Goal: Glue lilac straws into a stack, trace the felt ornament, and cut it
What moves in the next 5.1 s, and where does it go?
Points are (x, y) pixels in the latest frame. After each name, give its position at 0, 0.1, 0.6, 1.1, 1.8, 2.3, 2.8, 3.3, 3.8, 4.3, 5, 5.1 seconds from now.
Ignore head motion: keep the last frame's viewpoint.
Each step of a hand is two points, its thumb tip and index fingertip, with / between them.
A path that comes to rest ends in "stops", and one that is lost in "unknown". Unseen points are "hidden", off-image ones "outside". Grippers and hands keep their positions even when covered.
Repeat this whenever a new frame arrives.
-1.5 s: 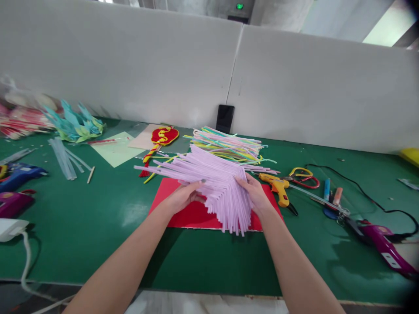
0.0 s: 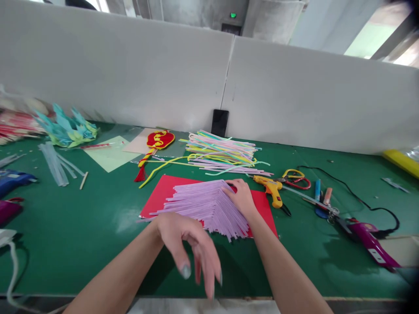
yellow hot glue gun: (272, 188) (272, 188) (272, 188) (272, 188) (272, 188) (272, 188) (272, 188) (269, 183) (277, 169) (248, 169) stops
left hand: (194, 280)/(226, 289) (220, 222)/(233, 219) (222, 218)/(222, 196) unknown
right hand: (224, 187)/(225, 182) (225, 186)/(225, 183) (233, 183)/(227, 182) (229, 184)/(227, 185) (226, 184)/(224, 183) (228, 184)/(225, 185) (259, 173)/(257, 174) (267, 184)/(271, 194) (277, 174)/(275, 181) (244, 176)/(240, 181) (245, 178)/(242, 184) (248, 178)/(247, 185)

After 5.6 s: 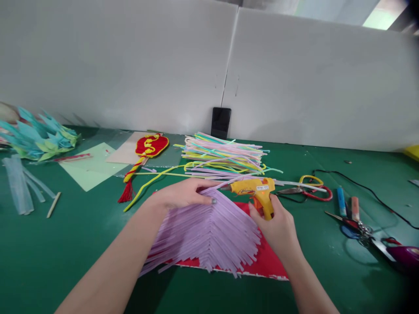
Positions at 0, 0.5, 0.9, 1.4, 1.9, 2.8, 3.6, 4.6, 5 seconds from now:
woven lilac pipe-cleaner stack: (207, 232) (207, 233) (207, 233) (207, 233) (207, 232) (204, 229) (201, 223) (203, 226) (199, 222)
left hand: (213, 203)/(225, 187) (214, 204)/(226, 186) (215, 204)/(227, 185) (216, 205)/(227, 184) (216, 205)/(226, 184) (213, 201)/(221, 181) (209, 197)/(217, 177) (210, 200)/(221, 181) (208, 196)/(217, 176)

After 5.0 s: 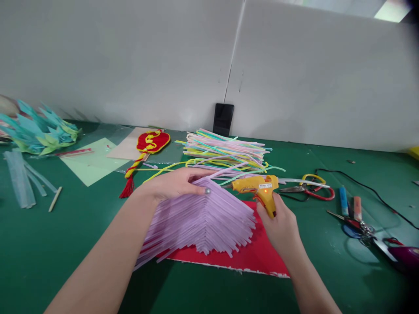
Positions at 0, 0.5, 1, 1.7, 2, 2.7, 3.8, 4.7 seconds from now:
woven lilac pipe-cleaner stack: (201, 219) (198, 214) (196, 211) (193, 208) stops
yellow hot glue gun: (259, 187) (261, 186) (262, 186) (264, 186) (265, 186) (265, 185) stops
left hand: (210, 193)/(219, 173) (204, 189)/(212, 168) (202, 186)/(210, 166) (198, 182)/(207, 163) (196, 181)/(206, 162) (197, 182)/(207, 162) (194, 177)/(202, 156) (195, 181)/(205, 158)
right hand: (258, 201)/(262, 198) (259, 201)/(263, 197) (260, 201)/(263, 197) (262, 201)/(264, 197) (263, 200)/(266, 195) (264, 200)/(266, 195) (264, 199)/(268, 195) (262, 200)/(269, 202)

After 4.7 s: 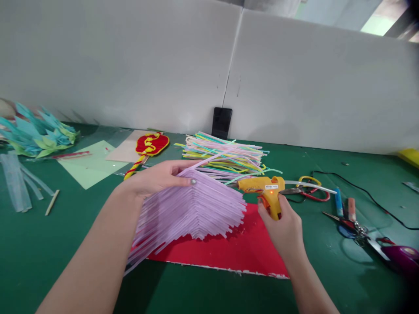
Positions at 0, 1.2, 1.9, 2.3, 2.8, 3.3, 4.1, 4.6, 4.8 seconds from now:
woven lilac pipe-cleaner stack: (192, 208) (189, 205) (205, 233) (207, 232) (207, 218) (207, 216) (210, 213) stops
left hand: (195, 183)/(204, 161) (192, 181)/(201, 159) (217, 206)/(230, 187) (218, 205)/(233, 188) (217, 190)/(216, 186) (219, 187)/(215, 185) (212, 173)/(211, 178) stops
right hand: (260, 202)/(267, 204) (265, 200)/(268, 200) (274, 195)/(272, 183) (257, 200)/(253, 197) (255, 202)/(254, 203) (254, 202)/(252, 203) (253, 201)/(252, 199) stops

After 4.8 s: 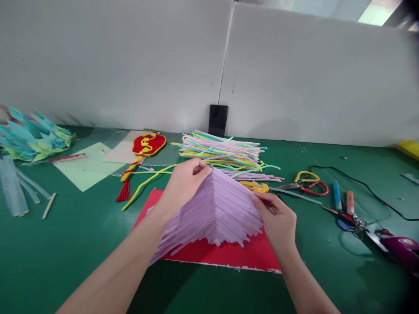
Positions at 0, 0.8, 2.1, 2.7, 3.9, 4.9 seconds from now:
woven lilac pipe-cleaner stack: (209, 211) (209, 211) (208, 214) (209, 215) (216, 238) (210, 244)
left hand: (209, 168)/(208, 175) (207, 171)/(212, 171) (206, 172)/(215, 170) (211, 176)/(218, 177) (218, 194)/(222, 189) (227, 230)/(215, 202)
right hand: (252, 197)/(252, 195) (253, 197)/(252, 195) (253, 197)/(252, 196) (252, 197)/(252, 195) (253, 222)/(252, 222) (248, 222)/(246, 223)

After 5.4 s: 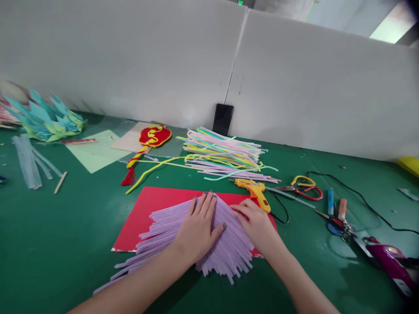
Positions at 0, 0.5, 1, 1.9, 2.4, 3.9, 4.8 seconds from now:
left hand: (223, 223)/(217, 198) (218, 218)/(215, 196) (218, 218)/(212, 193) (219, 218)/(214, 196) (222, 225)/(220, 203) (218, 224)/(225, 208) (219, 228)/(227, 210)
right hand: (236, 211)/(228, 209) (233, 211)/(226, 208) (233, 211)/(225, 209) (234, 211)/(226, 209) (235, 210)/(228, 208) (246, 202)/(246, 207) (239, 215)/(241, 218)

